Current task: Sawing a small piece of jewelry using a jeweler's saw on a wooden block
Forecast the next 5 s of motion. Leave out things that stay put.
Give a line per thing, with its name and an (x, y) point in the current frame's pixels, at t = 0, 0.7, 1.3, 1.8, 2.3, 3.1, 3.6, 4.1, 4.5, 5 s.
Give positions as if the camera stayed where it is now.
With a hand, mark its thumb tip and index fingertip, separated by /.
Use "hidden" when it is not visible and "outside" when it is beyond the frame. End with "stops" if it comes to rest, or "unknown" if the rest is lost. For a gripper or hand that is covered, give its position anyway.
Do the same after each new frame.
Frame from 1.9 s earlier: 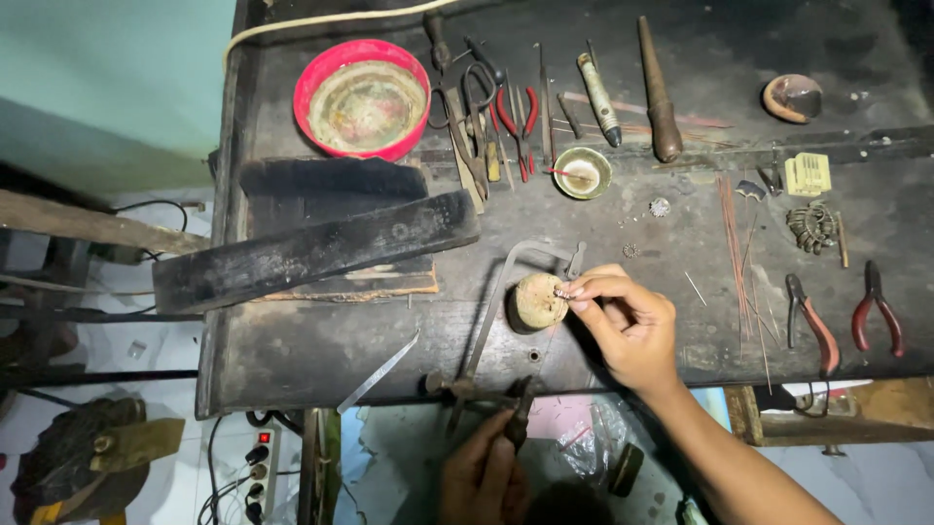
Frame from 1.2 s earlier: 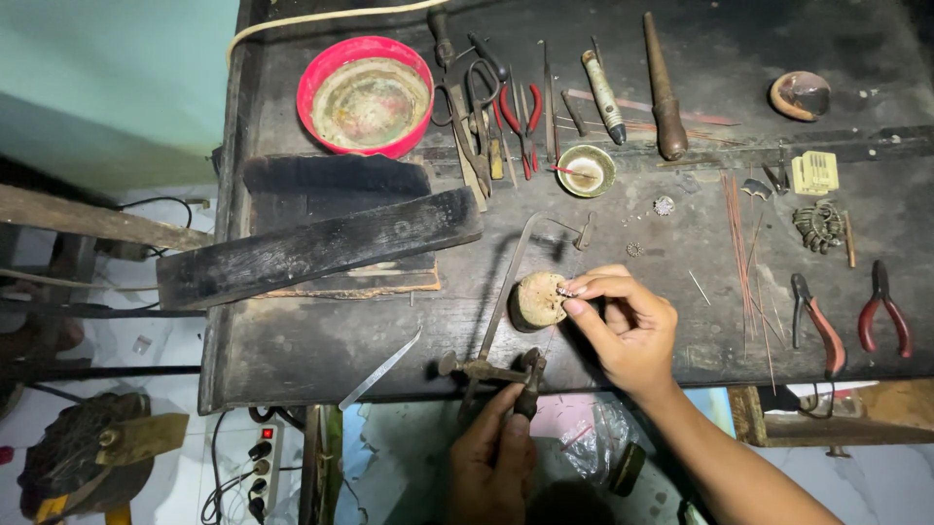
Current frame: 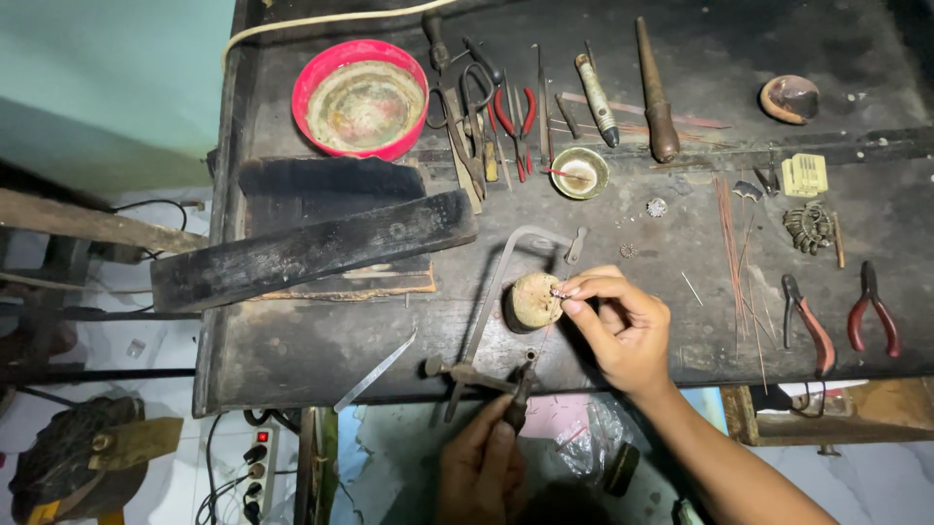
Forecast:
jeweler's saw: (493, 325) (491, 336) (470, 343) (470, 337) (472, 339) (474, 340) (473, 339) (472, 339) (546, 344) (582, 337)
small metal jewelry piece: (558, 292) (559, 294) (577, 295) (640, 354) (636, 359) (632, 363) (630, 358) (590, 289) (559, 289) (559, 290)
left hand: (503, 428)/(517, 399) (500, 439)/(512, 408) (484, 442)/(487, 403) (484, 435)/(487, 397) (484, 435)/(500, 400) (487, 435)/(501, 401) (487, 434)/(502, 398) (486, 436)/(490, 398) (508, 445)/(508, 399) (532, 412)/(528, 369)
right hand: (569, 301)/(573, 299) (568, 301)/(573, 302) (588, 303)/(603, 305) (638, 369)/(685, 358) (628, 377)/(690, 363) (627, 371)/(676, 372) (623, 373)/(671, 368) (602, 303)/(601, 296) (575, 294)/(572, 291) (572, 295)/(570, 298)

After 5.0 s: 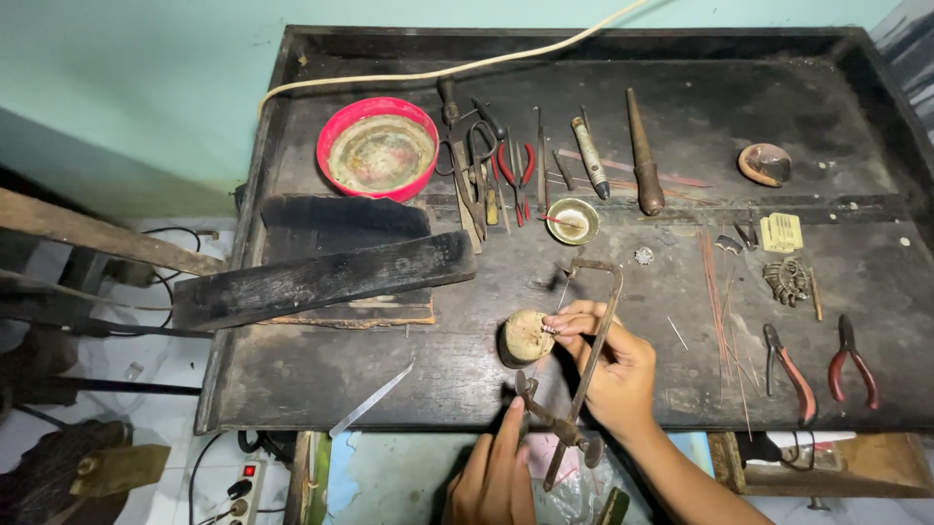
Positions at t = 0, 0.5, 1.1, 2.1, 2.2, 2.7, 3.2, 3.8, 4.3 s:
jeweler's saw: (569, 372) (567, 373) (573, 375) (580, 364) (580, 361) (586, 356) (581, 372) (581, 368) (577, 402)
left hand: (520, 443)/(517, 400) (521, 446)/(519, 399) (518, 448)/(523, 401) (532, 451)/(534, 396) (530, 447)/(534, 394) (529, 441)/(536, 387) (527, 453)/(526, 457) (525, 441)/(525, 398) (514, 478)/(525, 438)

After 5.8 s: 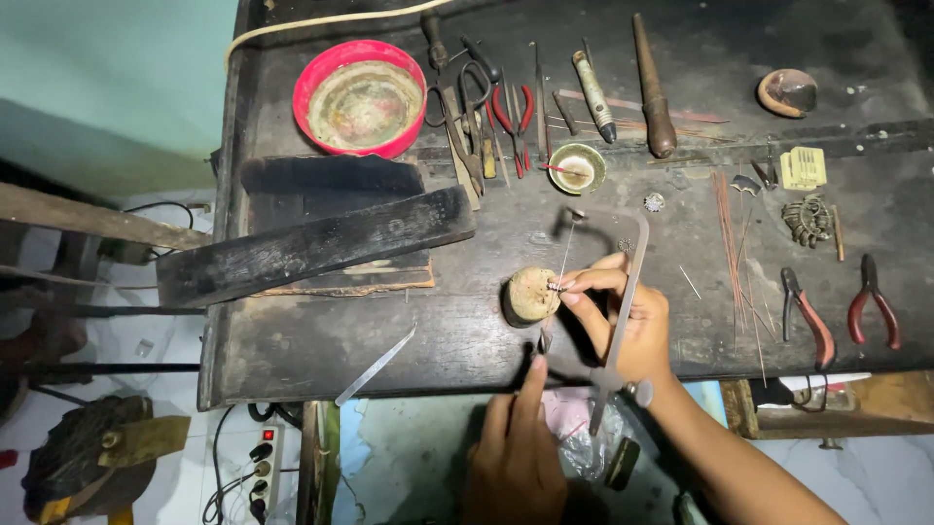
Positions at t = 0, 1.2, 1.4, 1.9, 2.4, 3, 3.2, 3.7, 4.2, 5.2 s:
jeweler's saw: (595, 328) (582, 372) (590, 338) (546, 357) (495, 345) (493, 319) (491, 326) (488, 337) (491, 324) (489, 339)
left hand: (533, 410)/(540, 363) (513, 450)/(527, 412) (525, 422)/(532, 377) (517, 461)/(521, 404) (506, 451)/(512, 411) (513, 418)/(523, 380) (511, 431)/(524, 391) (503, 447)/(511, 409) (510, 432)/(517, 392) (504, 446)/(511, 410)

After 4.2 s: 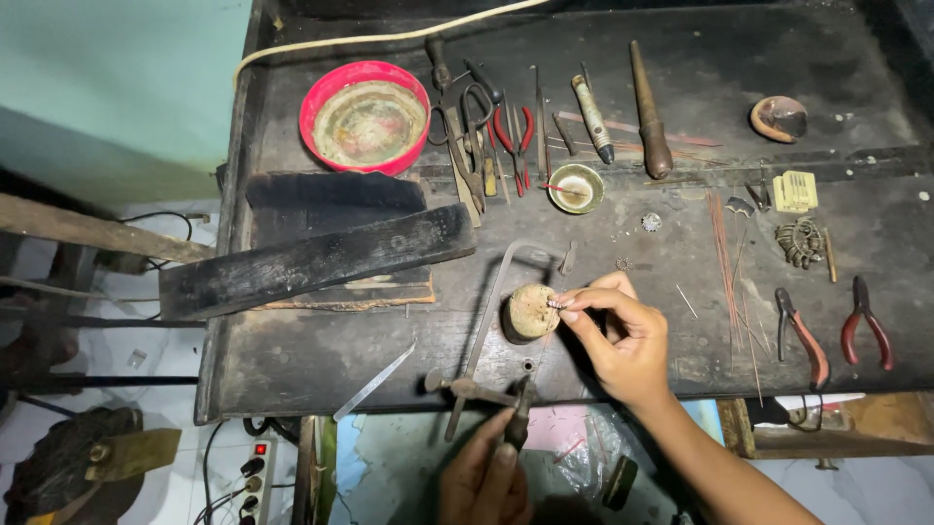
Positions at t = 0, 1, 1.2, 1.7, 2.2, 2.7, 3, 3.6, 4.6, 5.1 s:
jeweler's saw: (492, 341) (490, 357) (490, 353) (459, 367) (463, 358) (462, 356) (462, 355) (463, 358) (576, 360) (577, 360)
small metal jewelry piece: (555, 303) (556, 306) (557, 305) (556, 307) (615, 344) (634, 372) (634, 373) (601, 327) (558, 307) (558, 305)
left hand: (510, 450)/(517, 410) (504, 464)/(511, 428) (508, 460)/(513, 423) (477, 470)/(486, 435) (483, 452)/(483, 413) (483, 448)/(481, 409) (483, 448)/(482, 411) (486, 449)/(483, 409) (528, 443)/(532, 408) (527, 436)/(531, 393)
right hand: (566, 310)/(568, 308) (564, 311)/(568, 310) (565, 311)/(569, 309) (565, 313)/(570, 314) (619, 360)/(667, 354) (634, 389)/(694, 378) (630, 393)/(694, 378) (605, 340)/(613, 335) (567, 316)/(567, 312) (569, 310)/(569, 313)

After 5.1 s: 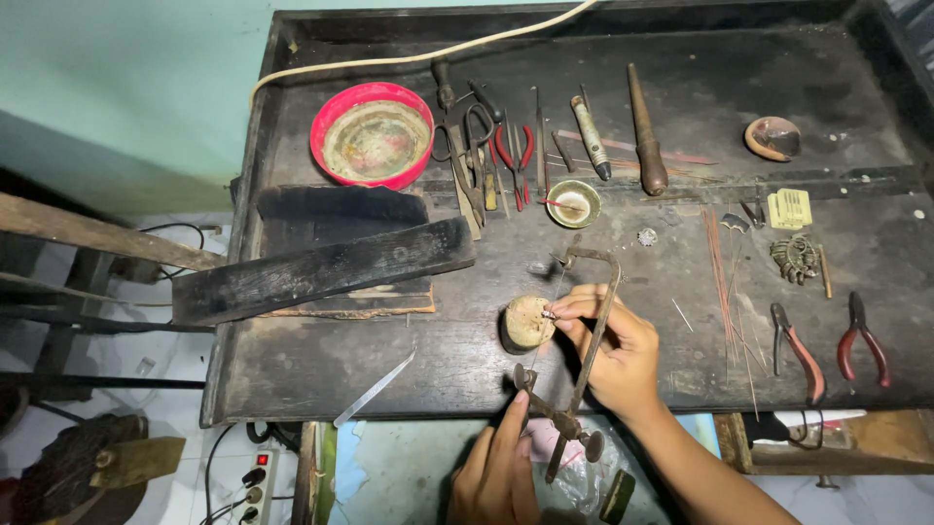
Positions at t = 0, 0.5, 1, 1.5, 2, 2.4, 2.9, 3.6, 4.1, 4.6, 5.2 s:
jeweler's saw: (566, 365) (565, 362) (576, 353) (581, 348) (580, 342) (576, 349) (571, 361) (566, 372) (575, 389) (588, 355) (581, 391)
left hand: (516, 438)/(521, 396) (514, 443)/(518, 394) (527, 438)/(526, 384) (528, 431)/(529, 380) (527, 427)/(532, 375) (519, 437)/(527, 386) (510, 446)/(526, 403) (507, 460)/(523, 410) (512, 461)/(524, 422) (529, 433)/(528, 385) (514, 466)/(524, 425)

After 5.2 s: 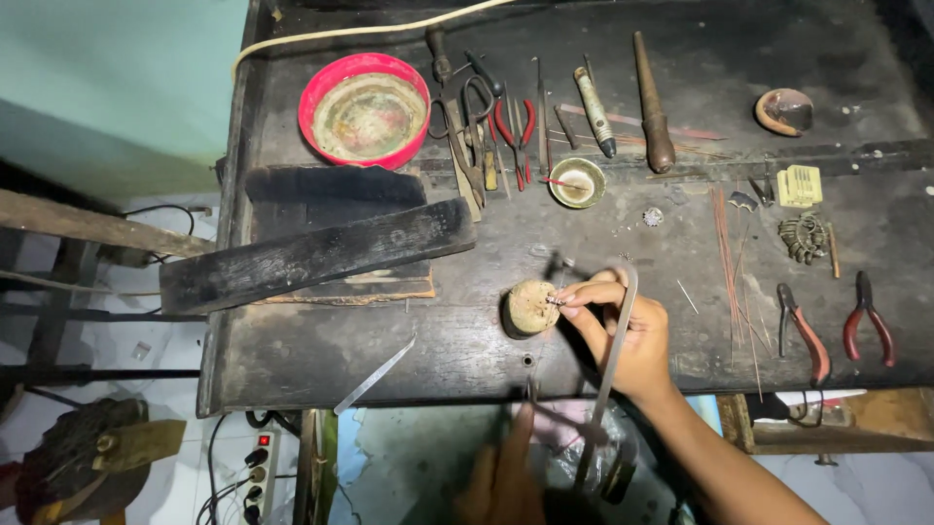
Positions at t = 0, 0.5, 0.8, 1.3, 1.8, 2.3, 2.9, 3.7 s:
jeweler's saw: (588, 376) (585, 379) (593, 349) (584, 367) (585, 388) (577, 366) (510, 357) (499, 329)
left hand: (520, 453)/(530, 411) (518, 463)/(528, 419) (525, 420)/(533, 385) (517, 447)/(530, 412) (524, 468)/(528, 420) (519, 439)/(529, 398) (508, 460)/(518, 425) (512, 438)/(522, 399)

